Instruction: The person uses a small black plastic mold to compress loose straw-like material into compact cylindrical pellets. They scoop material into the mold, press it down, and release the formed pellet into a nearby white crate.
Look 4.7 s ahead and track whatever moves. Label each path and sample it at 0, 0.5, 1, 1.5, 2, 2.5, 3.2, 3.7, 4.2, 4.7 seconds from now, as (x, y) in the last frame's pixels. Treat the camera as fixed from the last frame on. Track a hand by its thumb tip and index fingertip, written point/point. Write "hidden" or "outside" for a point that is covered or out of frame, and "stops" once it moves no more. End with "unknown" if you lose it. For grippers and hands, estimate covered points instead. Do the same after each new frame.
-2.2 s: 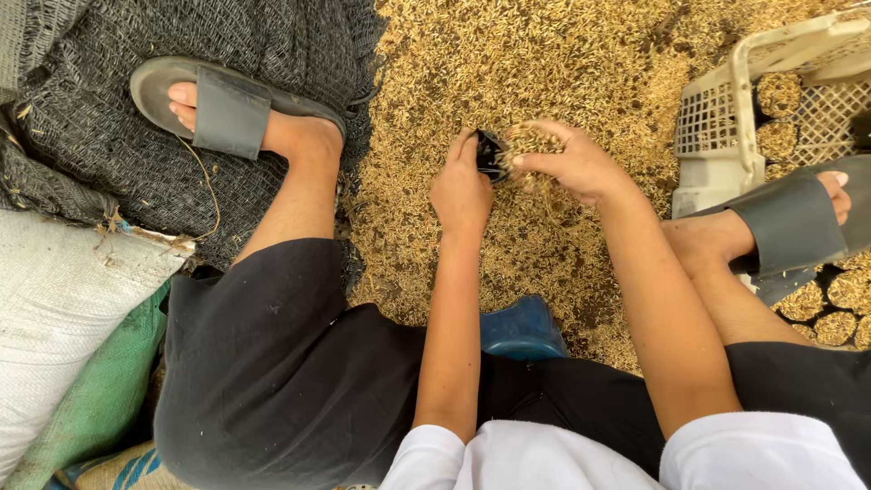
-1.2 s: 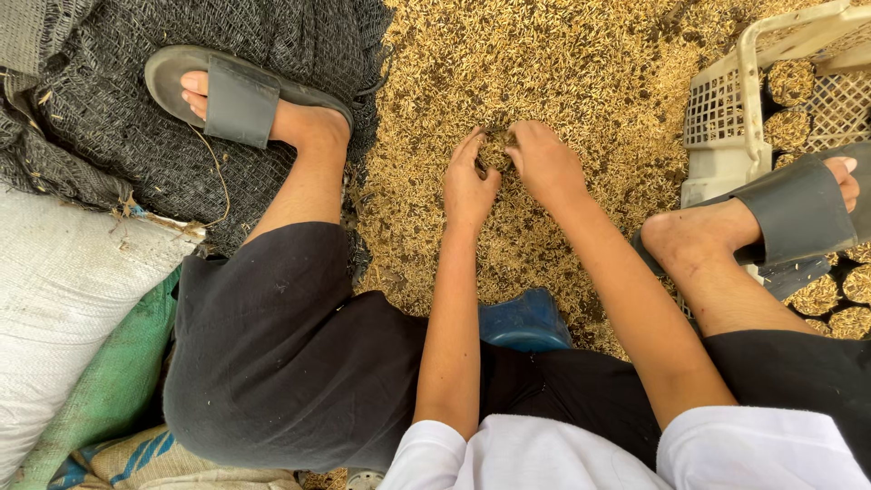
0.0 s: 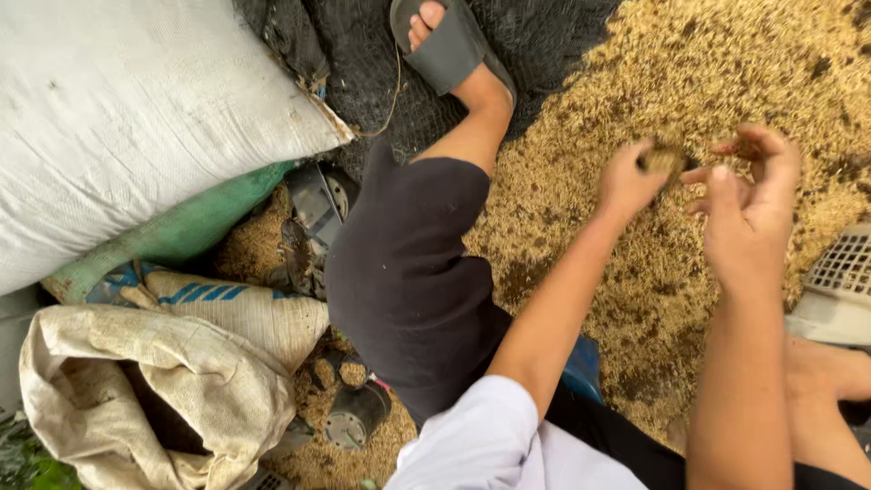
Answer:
small black plastic planting bag (mold): (663, 163) (660, 63) (590, 81) (567, 85) (571, 86) (621, 146) (596, 164) (631, 193) (627, 184) (622, 187)
left hand: (669, 160)/(650, 125) (668, 38)/(637, 16) (592, 96)/(572, 57) (572, 94)/(544, 62) (573, 97)/(549, 61) (612, 161)/(607, 114) (576, 179)/(595, 137) (605, 192)/(625, 173) (611, 198)/(627, 168) (598, 196)/(612, 166)
right hand: (726, 174)/(746, 146) (612, 268)/(623, 230) (534, 306)/(551, 258) (506, 307)/(533, 248) (496, 320)/(525, 257) (622, 185)/(631, 182) (668, 202)/(725, 175) (658, 214)/(672, 202) (636, 199)/(646, 179) (689, 189)/(704, 176)

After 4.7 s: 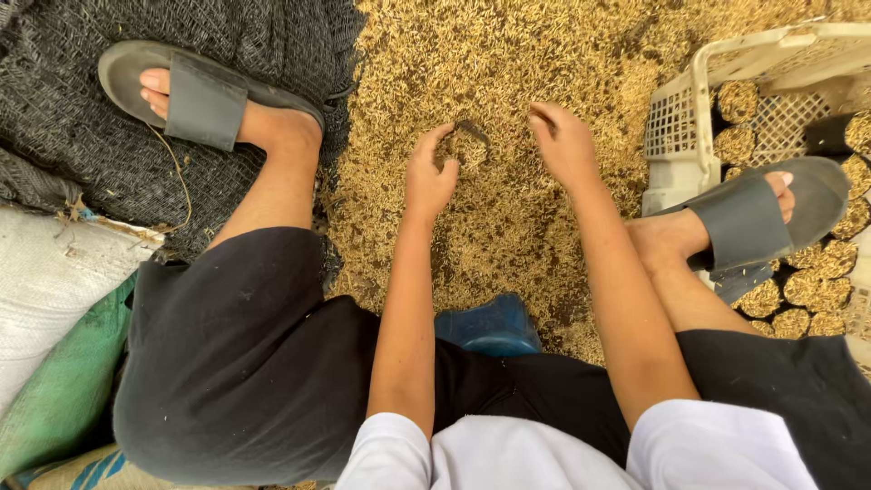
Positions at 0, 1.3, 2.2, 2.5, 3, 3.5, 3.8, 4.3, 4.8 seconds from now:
small black plastic planting bag (mold): (465, 146) (466, 147) (456, 156) (467, 171) (472, 161) (476, 163) (480, 168) (487, 174) (473, 177)
left hand: (450, 164)/(448, 130) (454, 127)/(457, 114) (466, 158)/(444, 127) (461, 156)/(436, 142) (459, 155)/(450, 153) (469, 157)/(465, 141) (478, 157)/(486, 138) (480, 159)/(484, 147) (463, 173)/(459, 152)
right hand: (515, 124)/(523, 105) (493, 156)/(479, 130) (497, 206)/(501, 163) (526, 178)/(515, 158) (488, 155)/(488, 141) (496, 173)/(512, 141) (471, 216)/(480, 165) (489, 180)/(487, 156) (517, 224)/(537, 187)

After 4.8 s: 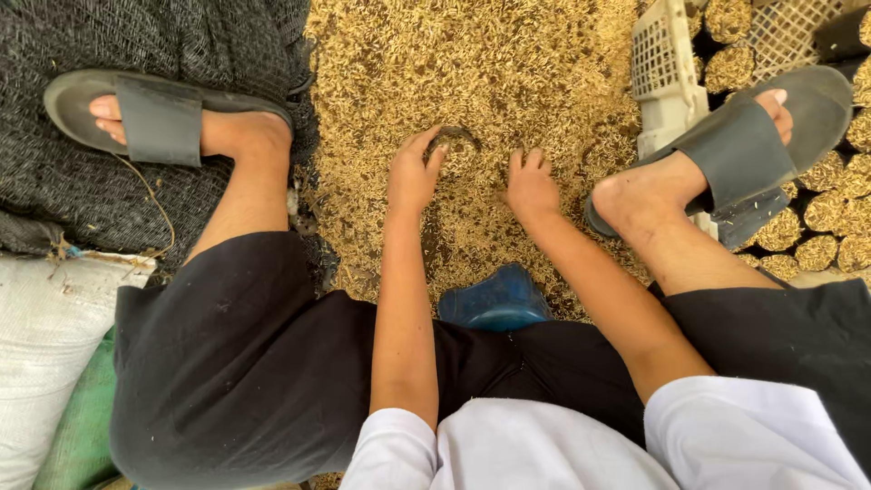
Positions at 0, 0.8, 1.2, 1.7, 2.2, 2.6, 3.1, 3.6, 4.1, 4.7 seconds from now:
left hand: (445, 148)/(438, 126) (686, 128)/(664, 90) (524, 90)/(605, 50) (401, 110)/(461, 39) (377, 108)/(398, 75) (440, 155)/(424, 134) (452, 135)/(455, 122) (444, 142)/(445, 117) (448, 129)/(441, 121) (449, 131)/(450, 125)
right hand: (511, 191)/(526, 149) (497, 180)/(488, 147) (477, 159)/(482, 123) (538, 69)/(562, 31) (496, 109)/(513, 65) (511, 150)/(504, 132) (516, 145)/(531, 121) (498, 151)/(496, 144) (488, 131)/(489, 97) (458, 142)/(453, 123)

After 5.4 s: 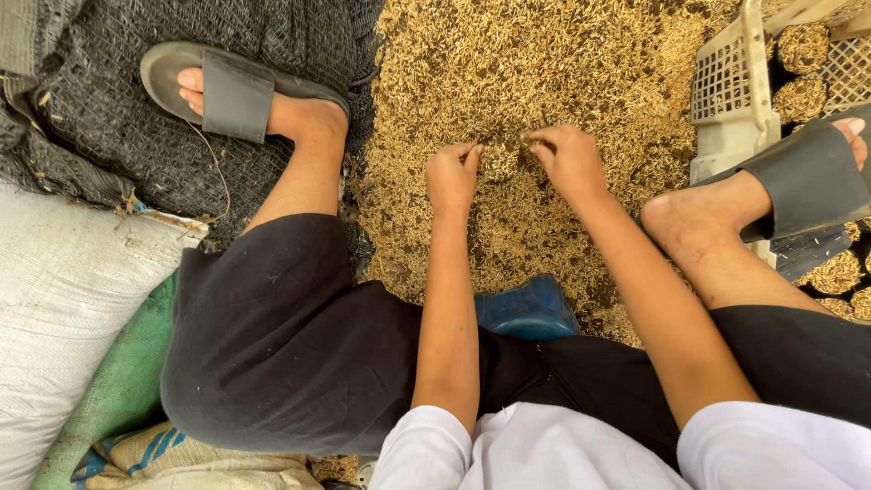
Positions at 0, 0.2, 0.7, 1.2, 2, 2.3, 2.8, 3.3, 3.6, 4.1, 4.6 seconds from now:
left hand: (479, 148)/(475, 146) (481, 146)/(478, 143) (491, 144)/(493, 141) (462, 147)/(472, 152) (489, 156)/(486, 171) (471, 168)/(477, 171) (464, 153)/(478, 157) (483, 162)/(481, 178) (488, 168)/(484, 178) (477, 151)/(476, 175) (467, 146)/(469, 168)
right hand: (526, 150)/(523, 138) (515, 164)/(517, 133) (497, 219)/(502, 155) (520, 170)/(498, 145) (505, 216)/(494, 168) (512, 165)/(495, 145) (523, 156)/(516, 137) (527, 192)/(488, 166) (520, 190)/(494, 169) (515, 192)/(488, 159) (498, 172)/(487, 150)

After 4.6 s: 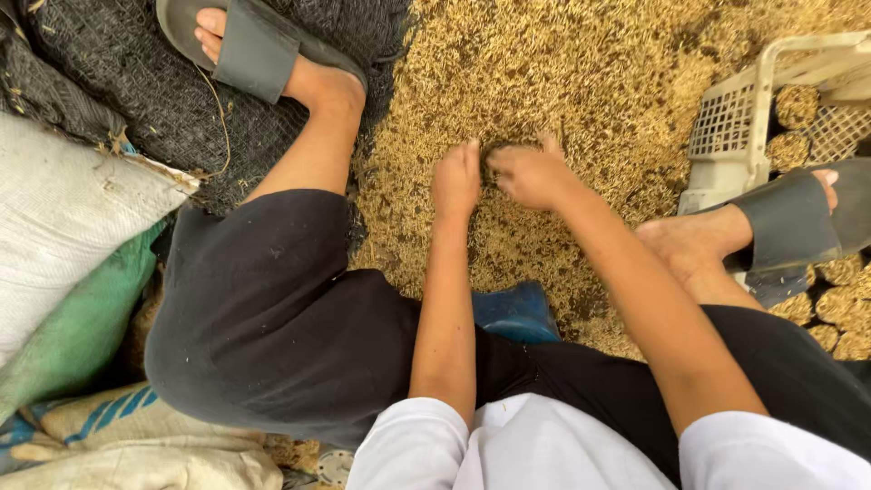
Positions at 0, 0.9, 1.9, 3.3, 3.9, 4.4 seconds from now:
left hand: (475, 144)/(472, 166) (474, 175)/(472, 191) (473, 156)/(469, 153) (477, 147)/(478, 145) (491, 166)/(463, 153) (504, 161)/(487, 124)
right hand: (504, 175)/(494, 151) (511, 213)/(482, 177) (520, 186)/(517, 172) (547, 177)/(549, 166) (518, 167)/(520, 150) (515, 166)/(515, 151)

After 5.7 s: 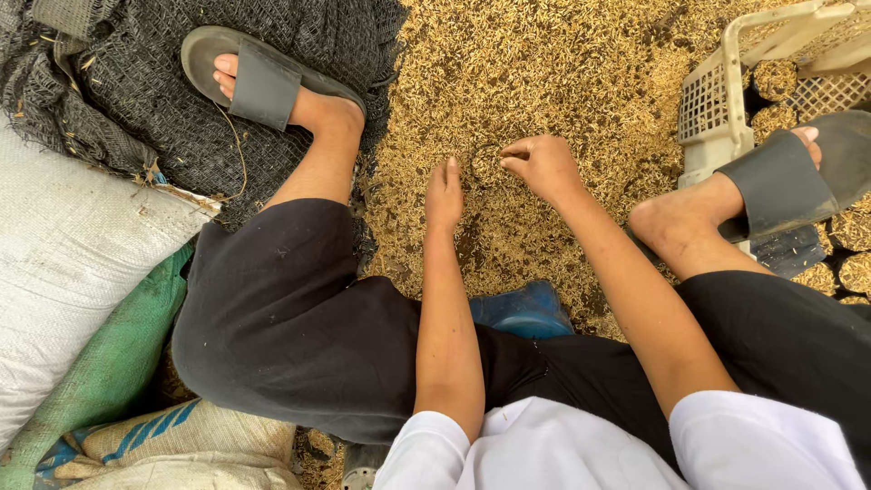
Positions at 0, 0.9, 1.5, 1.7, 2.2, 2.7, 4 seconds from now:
small black plastic planting bag (mold): (489, 165) (484, 164) (489, 172) (480, 174) (512, 104) outside outside
left hand: (452, 156)/(447, 161) (442, 164)/(439, 165) (471, 157)/(468, 151) (463, 158)/(459, 152) (461, 108)/(473, 109) (502, 109)/(504, 92) (512, 148)/(512, 143)
right hand: (499, 160)/(499, 152) (497, 157)/(494, 136) (478, 186)/(481, 147) (484, 162)/(489, 148) (526, 81)/(540, 107) outside outside

